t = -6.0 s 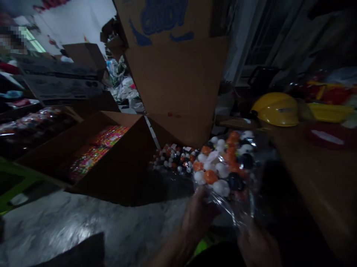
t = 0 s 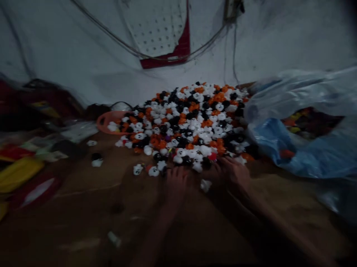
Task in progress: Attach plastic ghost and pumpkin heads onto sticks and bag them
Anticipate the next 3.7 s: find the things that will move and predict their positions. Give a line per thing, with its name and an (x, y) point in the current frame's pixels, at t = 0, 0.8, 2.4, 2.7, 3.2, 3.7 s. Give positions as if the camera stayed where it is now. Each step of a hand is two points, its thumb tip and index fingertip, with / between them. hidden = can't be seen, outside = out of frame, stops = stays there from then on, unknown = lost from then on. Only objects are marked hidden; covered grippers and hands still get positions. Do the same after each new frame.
white ghost toy on a stick: (138, 170) (138, 170) (138, 170) (140, 170) (143, 161) (146, 161)
white ghost toy with orange collar: (153, 171) (153, 171) (153, 171) (149, 178) (163, 202) (163, 202)
left hand: (185, 177)/(184, 169) (183, 188)/(186, 185) (132, 205)/(143, 190) (135, 168)/(134, 167) (139, 162)/(141, 159) (150, 156)/(149, 157)
right hand: (212, 163)/(212, 160) (163, 162)/(161, 160) unknown

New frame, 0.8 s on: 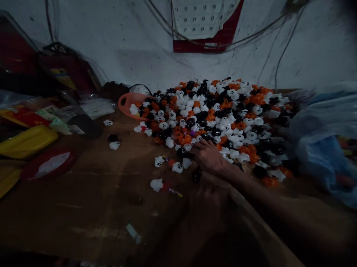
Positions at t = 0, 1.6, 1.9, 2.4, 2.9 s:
white ghost toy on a stick: (160, 161) (160, 161) (160, 160) (168, 152) (169, 152)
white ghost toy with orange collar: (177, 168) (177, 168) (172, 172) (191, 202) (191, 202)
left hand: (217, 192)/(218, 188) (161, 199)/(174, 186) (162, 158)/(158, 156) (171, 153)/(170, 149) (179, 148)/(176, 148)

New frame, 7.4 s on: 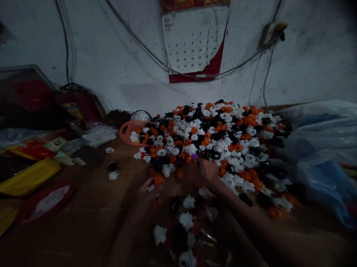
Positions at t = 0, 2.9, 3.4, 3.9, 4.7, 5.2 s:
orange pumpkin head: (159, 179) hidden hidden (236, 217) (233, 220) (219, 216)
white ghost toy on a stick: (150, 188) hidden hidden (223, 227) (220, 227) (206, 225)
candy stick with yellow collar: hidden hidden hidden (353, 184) (243, 205) (240, 200)

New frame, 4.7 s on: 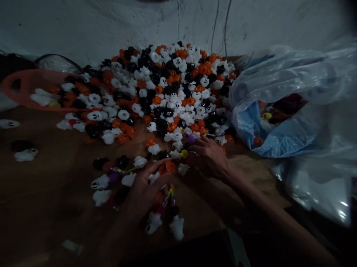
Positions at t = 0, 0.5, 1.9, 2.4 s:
orange pumpkin head: (167, 168) (153, 169) (158, 193) (157, 192)
white ghost toy on a stick: (153, 177) (136, 180) (145, 201) (143, 202)
candy stick with yellow collar: (184, 154) (179, 151) (169, 190) (172, 188)
left hand: (170, 172)/(168, 159) (156, 176)/(155, 162) (166, 198)/(168, 181) (161, 199)/(161, 183)
right hand: (194, 155)/(194, 155) (186, 157)/(183, 153) (184, 191)/(173, 191) (189, 191)/(180, 189)

